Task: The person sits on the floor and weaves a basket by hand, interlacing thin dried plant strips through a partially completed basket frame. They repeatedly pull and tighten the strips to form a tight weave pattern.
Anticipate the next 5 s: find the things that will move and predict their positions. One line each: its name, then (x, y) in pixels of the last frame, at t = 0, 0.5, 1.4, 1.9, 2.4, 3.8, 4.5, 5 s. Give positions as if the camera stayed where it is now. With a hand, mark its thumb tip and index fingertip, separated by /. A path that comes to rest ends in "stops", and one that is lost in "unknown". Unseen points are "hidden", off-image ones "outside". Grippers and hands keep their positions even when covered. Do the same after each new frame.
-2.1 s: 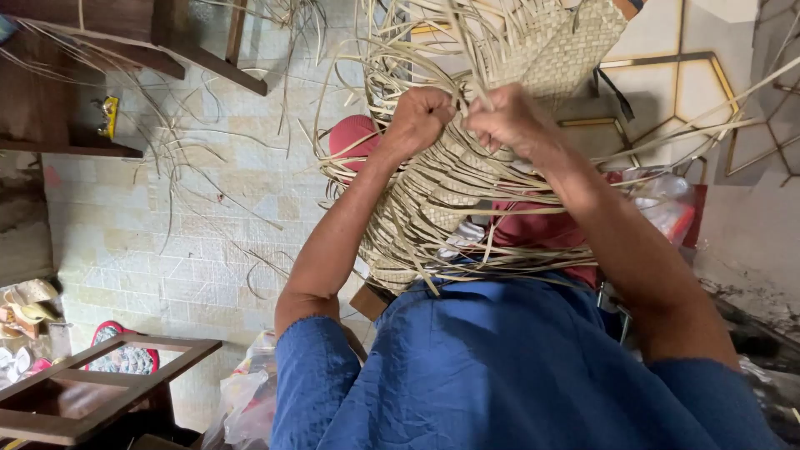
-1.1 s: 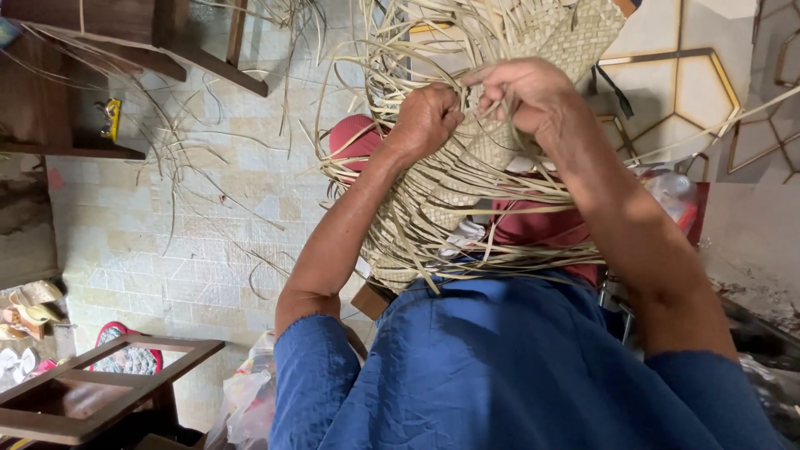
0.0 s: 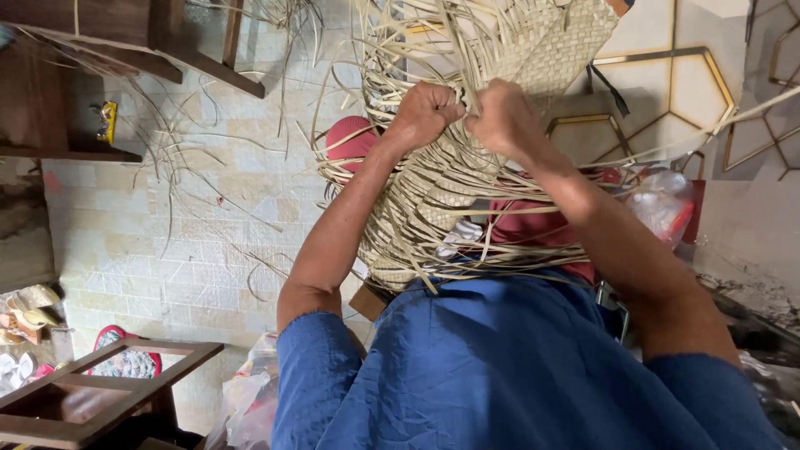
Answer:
left hand: (462, 112)/(445, 120) (465, 112)/(444, 123) (475, 106)/(446, 115) (472, 114)/(461, 117) (433, 16)/(432, 25) (445, 107)/(429, 116) (464, 96)/(446, 113) (321, 83)/(315, 110)
right hand: (469, 123)/(481, 121) (484, 72)/(480, 61) (555, 65)/(550, 90) (461, 148)/(461, 129) (476, 144)/(472, 128) (477, 112)/(472, 113) (473, 119)/(474, 108) (466, 116)/(463, 115)

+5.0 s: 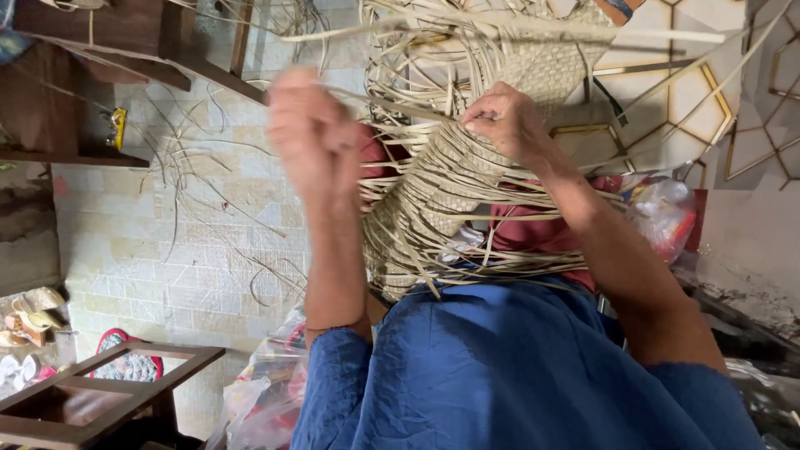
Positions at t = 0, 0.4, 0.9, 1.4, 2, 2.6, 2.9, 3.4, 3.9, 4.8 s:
left hand: (324, 89)/(317, 115) (441, 88)/(444, 102) (444, 116)/(434, 118) (440, 104)/(439, 106) (423, 121)/(439, 127) (446, 114)/(425, 125) (445, 118)/(436, 123) (440, 118)/(432, 126) (442, 118)/(435, 130) (451, 117)/(433, 121)
right hand: (466, 123)/(464, 121) (488, 100)/(468, 85) (477, 90)/(466, 82) (448, 76)/(442, 71) (451, 90)/(469, 109) (443, 138)/(448, 144) (455, 123)/(457, 134) (462, 102)/(450, 103) (459, 91)/(457, 95) (466, 111)/(454, 106)

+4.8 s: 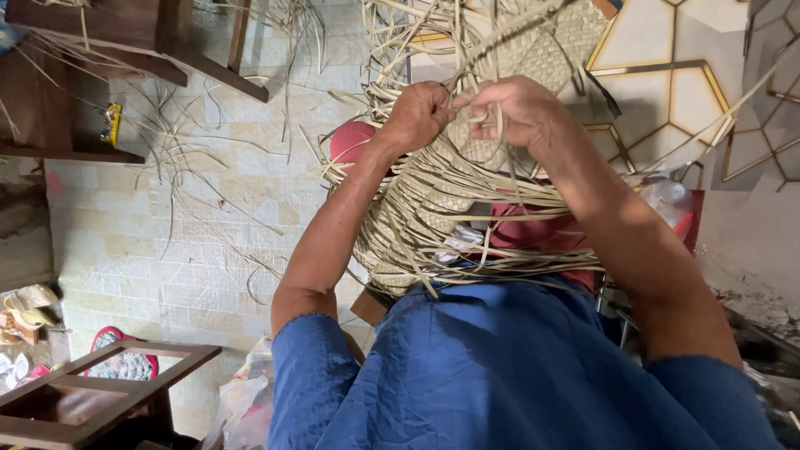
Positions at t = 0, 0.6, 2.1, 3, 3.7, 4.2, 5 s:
partly woven straw basket with loose strips: (468, 153) (471, 151) (469, 150) (465, 151) (468, 148) (471, 151) (450, 158)
left hand: (453, 114)/(435, 118) (455, 106)/(440, 118) (457, 106)/(444, 116) (472, 106)/(464, 116) (465, 91)/(459, 101) unknown
right hand: (470, 108)/(457, 103) (473, 108)/(486, 110) (467, 92)/(471, 94) (538, 64)/(543, 83) (489, 155)/(491, 142) (491, 159)/(488, 144) (476, 258)/(487, 234)

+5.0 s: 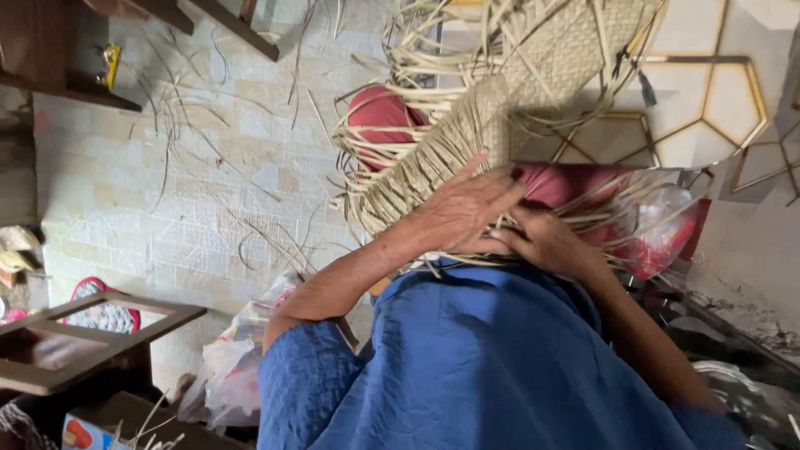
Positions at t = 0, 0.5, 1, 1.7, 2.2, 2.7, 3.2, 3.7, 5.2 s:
partly woven straw basket with loose strips: (480, 125) (484, 136) (485, 140) (488, 142) (497, 152) (492, 148) (491, 147) (488, 147) (478, 155)
left hand: (510, 254)/(528, 183) (507, 252)/(484, 224) (502, 254)/(524, 212) (300, 175)/(285, 164) (405, 138)/(411, 129) (402, 135)/(420, 121) (263, 157)/(262, 130) (466, 120)/(462, 121) (452, 120)/(461, 124)
right hand: (492, 235)/(504, 211) (538, 293)/(534, 266) (538, 289)/(541, 277) (490, 164)/(473, 152) (456, 203)/(443, 193) (478, 205)/(456, 194) (477, 205)/(453, 190) (492, 179)/(510, 155) (492, 103)/(487, 90)

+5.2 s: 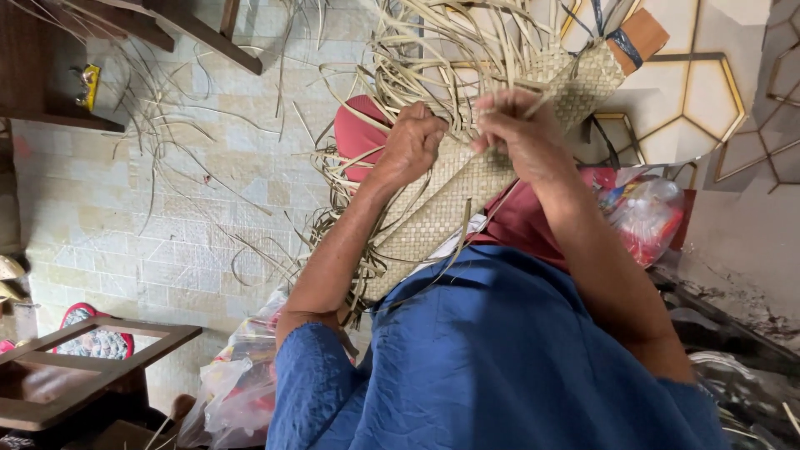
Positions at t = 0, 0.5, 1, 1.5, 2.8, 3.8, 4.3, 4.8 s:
left hand: (437, 131)/(446, 135) (454, 134)/(446, 137) (454, 132)/(448, 138) (471, 134)/(444, 140) (469, 122)/(439, 113) (219, 76)/(143, 98) (464, 122)/(458, 127) (436, 130)/(432, 137)
right hand: (475, 116)/(470, 103) (462, 111)/(460, 92) (463, 124)/(469, 104) (558, 168)/(554, 155) (482, 136)/(484, 125) (489, 116)/(491, 117) (500, 106)/(504, 114) (499, 112)/(499, 116)

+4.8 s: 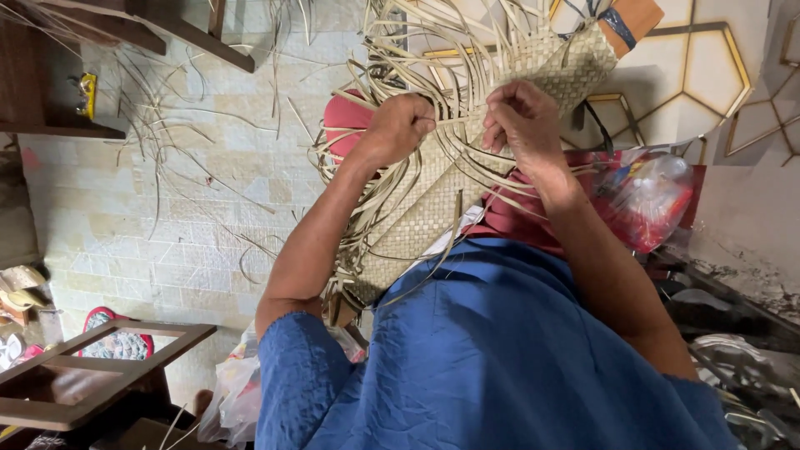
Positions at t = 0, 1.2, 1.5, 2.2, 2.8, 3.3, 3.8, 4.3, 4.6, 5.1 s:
left hand: (428, 124)/(424, 132) (444, 126)/(439, 127) (444, 126)/(439, 127) (431, 123)/(429, 138) (447, 124)/(433, 128) (446, 122)/(433, 127) (442, 120)/(436, 130) (457, 121)/(435, 126) stops
right hand: (490, 103)/(490, 107) (452, 141)/(449, 151) (460, 140)/(460, 140) (452, 116)/(462, 124) (452, 138)/(465, 158) (473, 110)/(468, 114) (464, 105)/(466, 108) (464, 123)/(478, 132) (463, 131)/(482, 125) (486, 86)/(487, 77)

